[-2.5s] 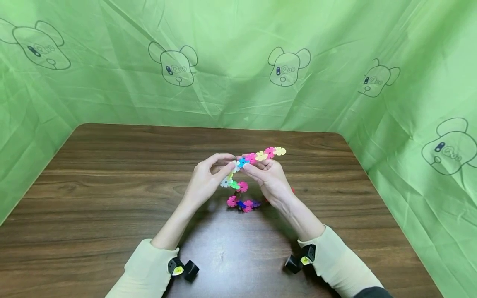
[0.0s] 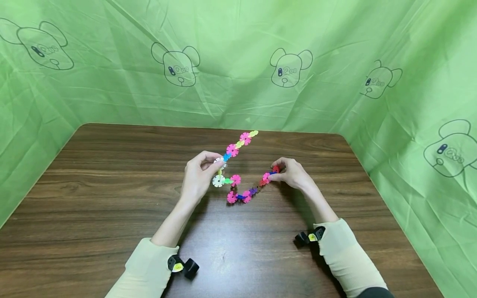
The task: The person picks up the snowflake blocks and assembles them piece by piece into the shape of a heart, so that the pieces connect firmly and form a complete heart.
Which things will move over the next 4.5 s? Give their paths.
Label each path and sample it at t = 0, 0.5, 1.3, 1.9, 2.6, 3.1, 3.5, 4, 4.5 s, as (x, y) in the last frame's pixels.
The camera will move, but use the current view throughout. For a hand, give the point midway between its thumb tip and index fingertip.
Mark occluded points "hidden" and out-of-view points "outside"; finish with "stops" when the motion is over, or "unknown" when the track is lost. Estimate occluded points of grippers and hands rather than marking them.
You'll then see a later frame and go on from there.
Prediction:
multicolored snowflake block chain: (243, 172) (246, 170) (251, 171) (255, 175) (253, 176) (249, 179) (248, 178) (246, 175) (246, 175)
left hand: (221, 160) (223, 163) (231, 169) (235, 174) (236, 165) (240, 165) stops
right hand: (270, 172) (271, 154) (270, 144) (263, 147) (261, 149) (255, 151) stops

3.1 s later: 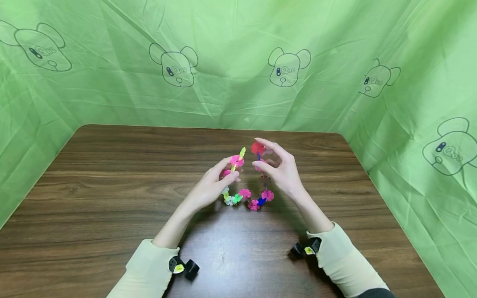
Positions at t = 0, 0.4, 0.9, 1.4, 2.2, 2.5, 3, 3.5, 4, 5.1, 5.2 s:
multicolored snowflake block chain: (247, 179) (247, 178) (245, 175) (245, 175) (242, 177) (241, 178) (240, 175) (235, 171) (238, 169) (228, 171) (228, 172)
left hand: (238, 165) (238, 161) (238, 162) (239, 161) (237, 159) (236, 158) (229, 153) (222, 149) (223, 147) (211, 162) (209, 160)
right hand: (254, 151) (255, 152) (255, 153) (253, 154) (249, 159) (248, 160) (251, 153) (246, 170) (249, 165) (241, 174) (242, 171)

